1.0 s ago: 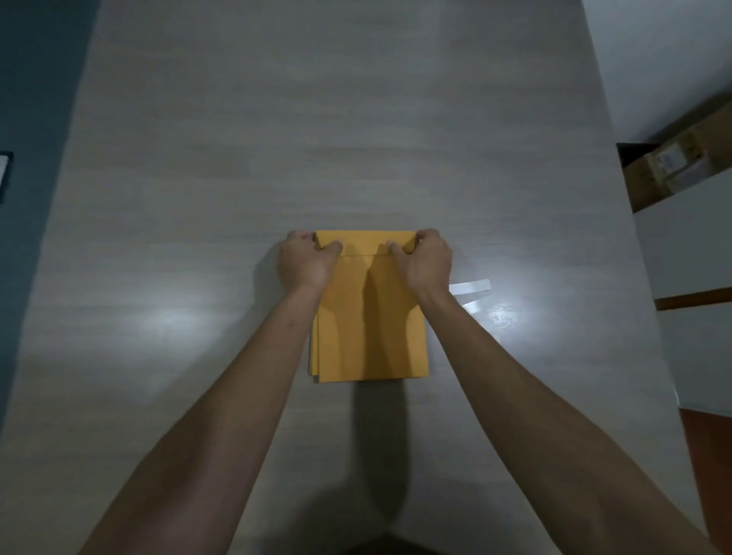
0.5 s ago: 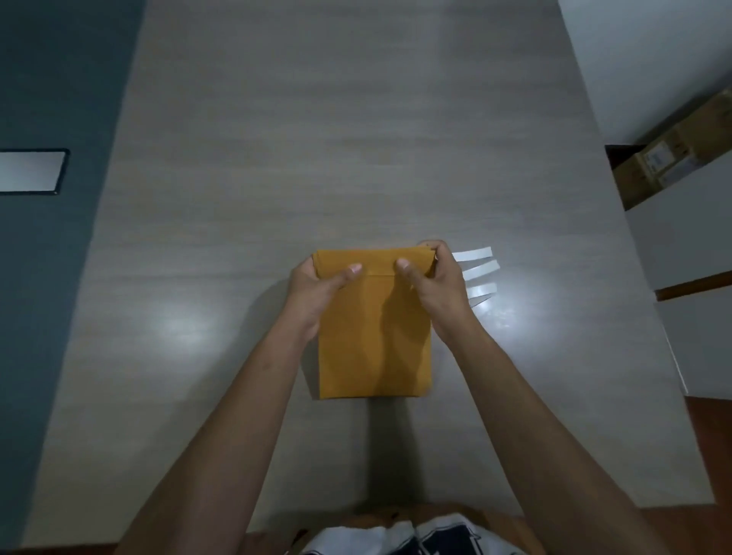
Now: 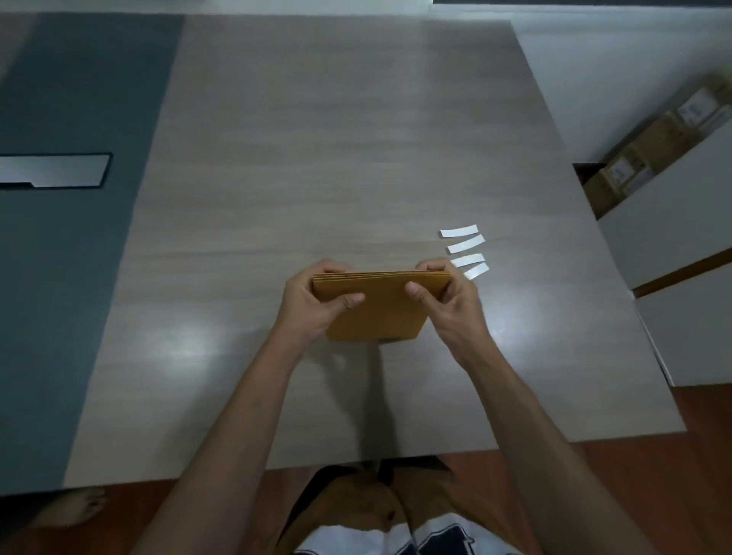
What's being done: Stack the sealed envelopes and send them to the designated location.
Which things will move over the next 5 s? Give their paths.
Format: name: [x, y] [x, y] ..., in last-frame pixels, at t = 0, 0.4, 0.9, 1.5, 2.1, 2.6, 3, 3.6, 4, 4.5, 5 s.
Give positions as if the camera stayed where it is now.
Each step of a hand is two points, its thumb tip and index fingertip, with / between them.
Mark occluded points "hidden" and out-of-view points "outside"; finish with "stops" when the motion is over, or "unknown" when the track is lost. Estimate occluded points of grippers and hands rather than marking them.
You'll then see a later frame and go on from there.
stack of yellow envelopes: [377, 308] [375, 326] [371, 347] [538, 311] outside outside outside outside outside outside outside
left hand: [363, 299]/[352, 281] [365, 287]/[347, 277] [352, 275]/[346, 278] [548, 224]/[523, 224] outside outside outside outside outside outside outside
right hand: [405, 284]/[412, 274] [402, 273]/[411, 263] [391, 281]/[394, 276] [581, 281]/[576, 268] outside outside outside outside outside outside outside

